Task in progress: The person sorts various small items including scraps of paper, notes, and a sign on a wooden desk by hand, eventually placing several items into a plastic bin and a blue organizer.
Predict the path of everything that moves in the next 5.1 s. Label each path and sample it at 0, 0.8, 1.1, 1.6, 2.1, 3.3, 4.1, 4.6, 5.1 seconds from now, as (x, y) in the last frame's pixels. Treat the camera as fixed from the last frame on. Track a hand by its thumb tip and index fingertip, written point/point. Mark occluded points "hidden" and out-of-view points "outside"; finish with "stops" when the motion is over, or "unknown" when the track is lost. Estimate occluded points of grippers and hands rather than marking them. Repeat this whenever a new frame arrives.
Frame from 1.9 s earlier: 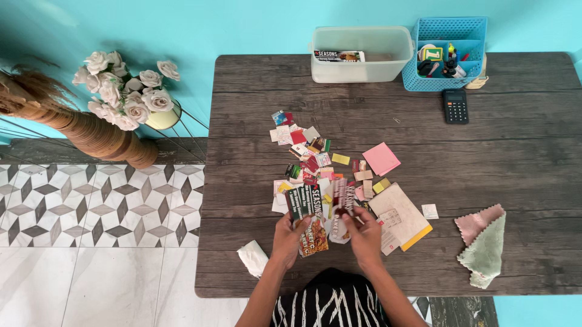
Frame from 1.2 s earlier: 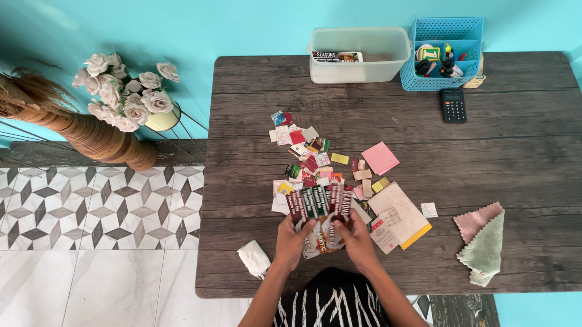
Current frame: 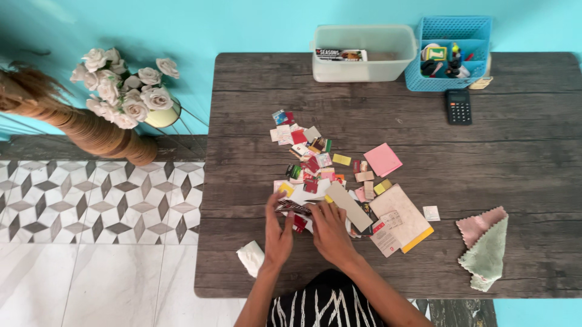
thick stack of Seasons menu cards: (297, 209) (302, 207) (314, 205) (341, 152) (363, 56) (347, 89) (346, 88) (346, 87) (342, 62)
left hand: (292, 214)/(280, 193) (275, 208)/(278, 203) (287, 202)/(290, 197) (316, 140)/(318, 133) (337, 47)/(341, 42) (322, 79)/(326, 78) (324, 79)/(321, 80) (326, 78)/(325, 78) (314, 84)/(324, 74)
right hand: (316, 225)/(307, 205) (317, 208)/(320, 193) (331, 202)/(337, 185) (354, 164)/(357, 138) (378, 57)/(377, 52) (375, 82)/(367, 77) (366, 83)/(353, 79) (358, 78)/(347, 80) (375, 68)/(367, 60)

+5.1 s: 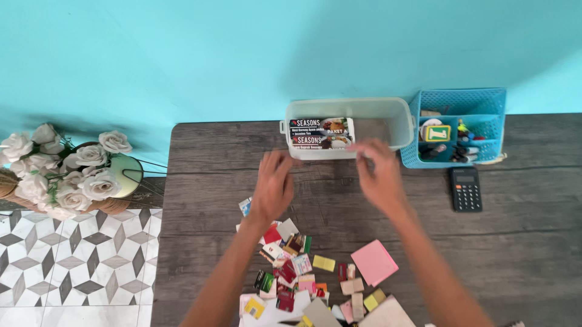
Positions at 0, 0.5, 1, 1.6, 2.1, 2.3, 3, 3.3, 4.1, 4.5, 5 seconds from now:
thin stack of Seasons menu cards: hidden hidden outside (288, 326) (322, 323) outside outside outside outside outside outside
blank gray cardboard strips: hidden hidden hidden hidden hidden hidden hidden hidden outside outside (296, 320)
left hand: (285, 177)/(296, 166) outside/(300, 314) outside outside outside outside outside outside outside outside outside
right hand: (362, 157)/(350, 149) outside outside outside outside outside (293, 309)/(291, 291) (299, 309)/(302, 290) outside outside outside

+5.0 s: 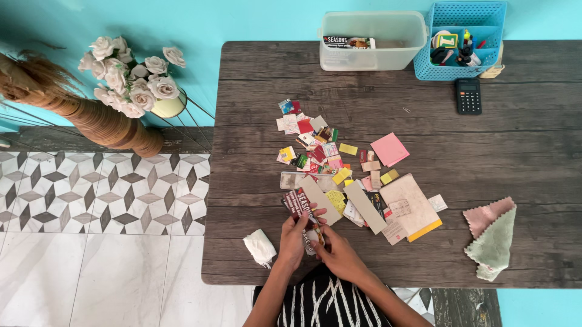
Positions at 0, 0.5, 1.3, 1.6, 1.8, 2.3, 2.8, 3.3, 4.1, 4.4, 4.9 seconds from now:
thin stack of Seasons menu cards: (305, 218) (281, 223) (315, 214) (318, 213) (319, 211) (334, 183) (356, 41) (347, 60) (349, 41) (349, 41) hidden
blank gray cardboard strips: (319, 200) (319, 200) (319, 200) (319, 200) (319, 200) hidden hidden hidden (318, 202) (321, 210) (323, 232)
left hand: (305, 211)/(315, 206) (285, 219)/(292, 207) (301, 222)/(303, 198) (302, 218)/(307, 206) (301, 215)/(306, 205) (311, 183)/(316, 174) (336, 41)/(340, 31) (322, 58)/(324, 60) (323, 190)/(308, 160) (308, 203)/(305, 181) (308, 221)/(311, 206)
right hand: (314, 244)/(315, 237) (342, 228)/(348, 217) (335, 224)/(334, 218) (339, 229)/(332, 215) (341, 229)/(335, 214) (355, 192)/(353, 183) (378, 50)/(378, 42) (359, 65)/(356, 60) (360, 180)/(361, 163) (366, 210)/(369, 194) (325, 222)/(322, 210)

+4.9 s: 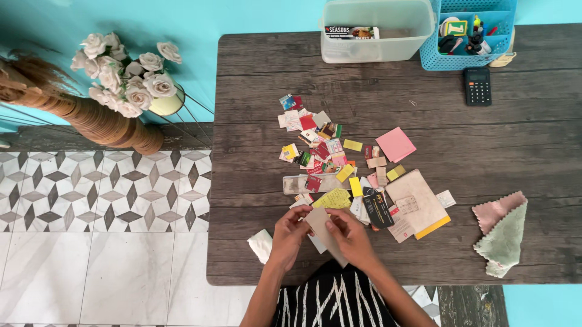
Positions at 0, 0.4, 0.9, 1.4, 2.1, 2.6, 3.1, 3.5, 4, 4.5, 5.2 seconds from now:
blank gray cardboard strips: (326, 233) (283, 251) (283, 263) (312, 247) (340, 237) (350, 245) (340, 274) (295, 266) (284, 244) (304, 209) (356, 130)
blank white paper strip: (317, 241) (306, 220) (322, 211) (310, 242) hidden hidden hidden hidden hidden hidden hidden
black business card: (378, 210) (378, 210) (378, 210) (378, 210) (350, 230) (355, 233) stops
left hand: (311, 224)/(313, 208) (262, 229)/(264, 217) (267, 231)/(272, 225) (303, 218)/(299, 207) (353, 220)/(346, 212) (358, 218)/(352, 212) (328, 239)/(325, 246) (281, 237)/(267, 230) (286, 211)/(272, 200) (286, 174)/(290, 183) (335, 119)/(339, 108)
right hand: (327, 224)/(324, 212) (305, 242)/(305, 223) (333, 224)/(331, 214) (337, 249)/(339, 234) (387, 237)/(384, 220) (423, 228)/(423, 206) (396, 233)/(391, 212) (341, 214)/(333, 195) (344, 203)/(346, 185) (322, 215)/(323, 206) (377, 136)/(379, 129)

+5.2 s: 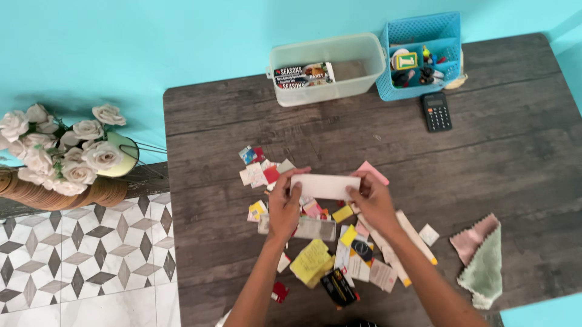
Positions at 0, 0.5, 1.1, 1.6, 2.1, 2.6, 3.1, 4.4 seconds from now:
blank gray cardboard strips: (326, 187) (325, 70) (329, 82) (326, 79) (324, 83) (324, 74) (340, 73) (340, 73)
bunch of small yellow cards: (343, 213) (343, 213) (343, 213) (343, 213) (343, 213) (343, 213) (343, 213) (311, 267)
left hand: (300, 184)/(303, 171) (300, 72)/(302, 59) (310, 81)/(310, 70) (309, 82)/(313, 74) (314, 86)/(315, 78) (307, 75)/(315, 62) (317, 223)/(319, 206) (294, 259)/(309, 254)
right hand: (348, 188)/(350, 179) (346, 66)/(345, 59) (347, 78)/(346, 71) (341, 89)/(339, 66) (333, 91)/(328, 77) (330, 83)/(328, 67) (340, 183)/(337, 171) (327, 289)/(326, 277)

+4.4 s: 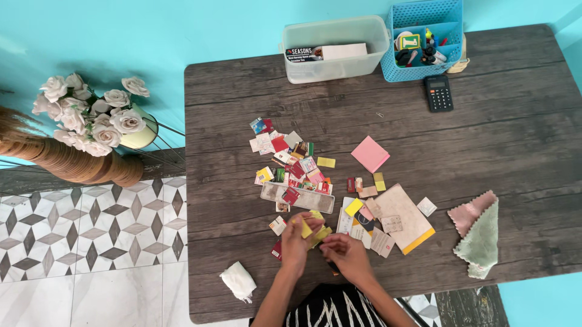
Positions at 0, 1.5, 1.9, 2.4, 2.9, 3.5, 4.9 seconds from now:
bunch of small yellow cards: (311, 227) (308, 246) (308, 248) (310, 241) (314, 231) (316, 252) (320, 249)
small olive-yellow card: (379, 182) (379, 182) (379, 182) (382, 176) (319, 229) hidden hidden
left hand: (296, 215)/(310, 214) (304, 242)/(318, 237) (308, 241)/(314, 243) (301, 227)/(318, 236) (306, 219)/(323, 220) (309, 236)/(326, 240) (321, 248)/(328, 243)
right hand: (326, 247)/(325, 238) (318, 264)/(312, 252) (378, 195)/(386, 187) (379, 181)/(388, 178) (321, 241)/(325, 228) (320, 270)/(316, 238) (351, 229)/(357, 211)

